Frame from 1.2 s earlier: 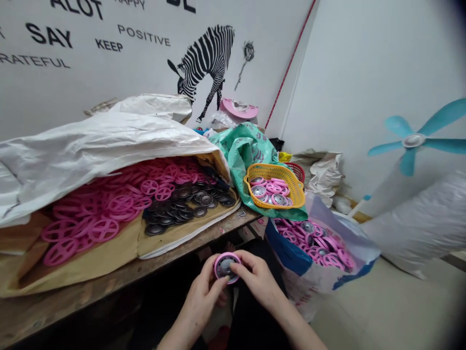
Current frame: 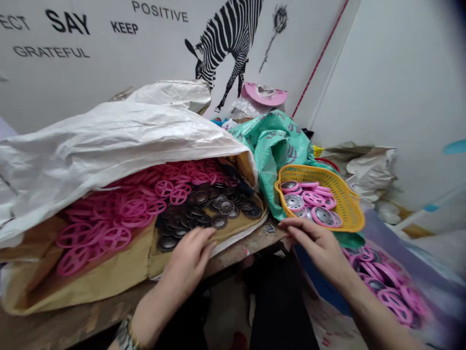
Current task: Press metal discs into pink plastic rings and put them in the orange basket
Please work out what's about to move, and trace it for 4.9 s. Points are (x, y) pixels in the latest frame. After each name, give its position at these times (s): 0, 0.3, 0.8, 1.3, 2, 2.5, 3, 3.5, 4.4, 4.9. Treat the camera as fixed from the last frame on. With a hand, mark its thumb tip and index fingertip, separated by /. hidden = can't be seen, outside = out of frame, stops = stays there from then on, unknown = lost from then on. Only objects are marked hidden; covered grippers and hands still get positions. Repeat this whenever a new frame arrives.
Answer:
metal disc: hidden hidden (209, 201) (236, 250) (244, 264) (246, 248) (248, 270) (249, 300) (247, 330) (242, 310)
pink plastic ring: hidden hidden hidden hidden (179, 192) (217, 239) (231, 271) (236, 308) (247, 321) (242, 308)
left hand: (212, 241)/(217, 234) (202, 207)/(201, 195) (210, 211)/(211, 191) (211, 231)/(214, 217) (183, 198)/(183, 200) (208, 256)/(222, 250) (225, 292)/(232, 275) (238, 319)/(238, 297) (242, 323)/(247, 327) (241, 320)/(242, 297)
right hand: (289, 228)/(282, 224) (251, 263)/(243, 263) (249, 262)/(242, 251) (235, 249)/(234, 251) (245, 261)/(242, 265) (249, 245)/(244, 246) (251, 269)/(252, 267) (252, 301)/(253, 290) (248, 320)/(248, 325) (245, 316)/(240, 306)

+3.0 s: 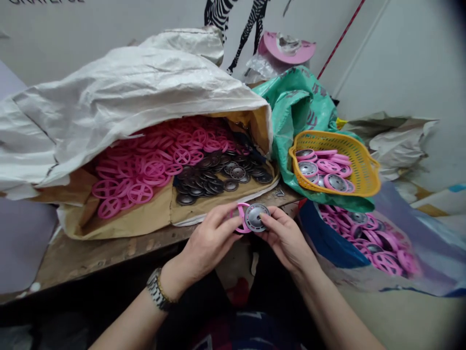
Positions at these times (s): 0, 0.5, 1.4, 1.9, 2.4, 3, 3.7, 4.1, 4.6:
metal disc: (257, 218) (257, 238) (253, 257) (249, 246) (322, 168) (313, 162) stops
pink plastic ring: (242, 218) (245, 242) (253, 252) (249, 245) (322, 169) (313, 163) stops
metal disc: hidden hidden hidden hidden hidden hidden (210, 170) (245, 200) (242, 220)
left hand: (237, 232)/(243, 220) (248, 249)/(247, 238) (250, 253)/(254, 258) (249, 253)/(250, 240) (246, 236)/(251, 224) (204, 169)/(206, 161) (210, 174)/(213, 177) (213, 181)/(217, 174) (183, 155)/(189, 155)
right hand: (261, 214)/(261, 216) (260, 238)/(261, 233) (256, 253)/(255, 256) (253, 250)/(249, 244) (322, 165)/(319, 159) (273, 200)/(266, 196) (253, 195)/(243, 196) (246, 195)/(245, 199) (243, 214)/(243, 221)

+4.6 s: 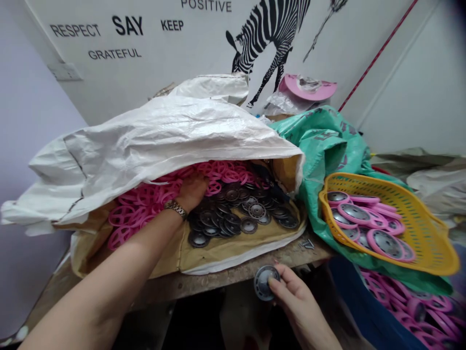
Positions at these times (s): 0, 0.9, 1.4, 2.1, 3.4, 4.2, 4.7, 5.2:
metal disc: (267, 283) (287, 279) (274, 285) (273, 300) (350, 198) (352, 216) stops
pink plastic ring: hidden (261, 277) (271, 288) (273, 294) (350, 199) (352, 217) stops
pink plastic ring: hidden hidden hidden hidden hidden hidden (206, 224) (215, 251)
left hand: (203, 186)/(209, 185) (249, 279)/(256, 278) (273, 307)/(268, 277) (270, 292)/(272, 302) (273, 304)/(278, 286) (196, 196)/(201, 195) (203, 224)/(200, 227) (212, 251)/(212, 252)
right hand: (269, 278)/(267, 282) (291, 274)/(283, 270) (277, 279)/(277, 268) (276, 292)/(274, 297) (361, 190)/(362, 186) (282, 266)/(272, 259) (247, 232)/(244, 221) (249, 235)/(250, 221)

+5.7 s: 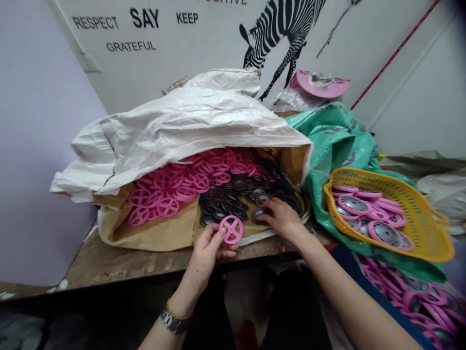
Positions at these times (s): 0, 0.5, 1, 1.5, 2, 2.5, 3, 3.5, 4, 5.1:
pink plastic ring: (231, 229) (243, 236) (257, 247) (257, 254) (259, 257) (336, 215) (347, 186) stops
metal disc: (261, 215) (262, 232) (258, 248) (258, 259) (261, 258) (340, 214) (342, 198) (344, 186) stops
metal disc: hidden hidden hidden hidden hidden hidden hidden hidden (270, 203) (274, 267)
left hand: (229, 227)/(227, 232) (241, 232)/(241, 233) (255, 245)/(257, 244) (257, 250)/(261, 258) (264, 261)/(263, 247) (271, 264)/(267, 240) (268, 267)/(270, 253) (267, 271)/(271, 256) (261, 262)/(263, 249) (210, 181)/(202, 174)
right hand: (260, 216)/(261, 211) (266, 231)/(266, 233) (260, 247)/(257, 240) (260, 255)/(260, 259) (268, 256)/(263, 254) (346, 214)/(341, 208) (352, 197)/(349, 188) (270, 207)/(266, 195) (274, 198)/(269, 197) (278, 265)/(274, 268)

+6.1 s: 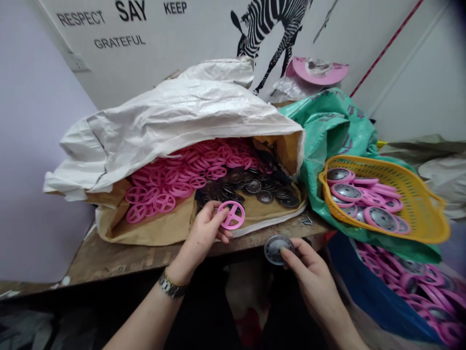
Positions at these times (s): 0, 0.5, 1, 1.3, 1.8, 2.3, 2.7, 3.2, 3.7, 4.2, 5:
metal disc: (278, 250) (266, 258) (268, 264) (269, 272) (267, 271) (266, 295) (272, 315) (320, 278) (389, 199) (382, 197) (371, 194)
pink plastic ring: (231, 215) (263, 253) (267, 262) (268, 267) (267, 271) (266, 293) (272, 312) (320, 277) (388, 199) (382, 197) (371, 195)
left hand: (231, 208)/(227, 210) (263, 257)/(264, 251) (268, 268)/(271, 260) (268, 270)/(270, 271) (270, 283)/(268, 259) (267, 303)/(263, 268) (270, 309)/(271, 292) (274, 302)/(266, 274) (272, 301)/(274, 286) (232, 245)/(237, 234) (196, 186)/(200, 186)
right hand: (280, 249)/(277, 248) (272, 255)/(271, 246) (272, 261)/(271, 255) (272, 266)/(273, 266) (271, 270)/(271, 266) (272, 301)/(270, 296) (273, 308)/(272, 309) (325, 274)/(315, 264) (380, 188)/(383, 180) (381, 222)/(368, 207) (281, 286)/(268, 281)

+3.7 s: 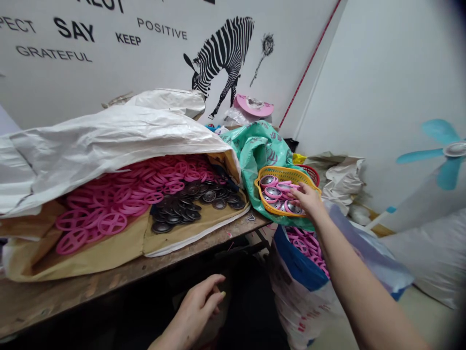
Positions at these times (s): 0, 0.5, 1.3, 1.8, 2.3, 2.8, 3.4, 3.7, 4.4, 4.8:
metal disc: (293, 194) (290, 194) (284, 193) stops
pink plastic ring: (293, 194) (290, 194) (284, 193) stops
pink plastic ring: hidden hidden hidden (182, 228) (190, 253) (178, 256) (168, 254) (171, 253) (185, 260) (189, 261)
metal disc: hidden (217, 205) (217, 205) (217, 205) (217, 205) (210, 205) (202, 204) (198, 225) (188, 259) (191, 264)
left hand: (222, 291)/(227, 280) (185, 249)/(191, 239) (151, 203)/(157, 203) (175, 241)/(188, 234) (185, 259)/(186, 243) (179, 252)/(181, 250) (168, 249)/(171, 248) (172, 250)/(175, 247) (184, 261)/(188, 252) (187, 262)/(195, 254)
right hand: (288, 188)/(291, 183) (283, 208)/(278, 200) (228, 275)/(219, 274) (216, 240)/(210, 236) (196, 241)/(192, 242) (204, 214)/(197, 209) (205, 204)/(204, 206) (201, 220)/(204, 224) (193, 254)/(197, 247) (194, 257)/(193, 255)

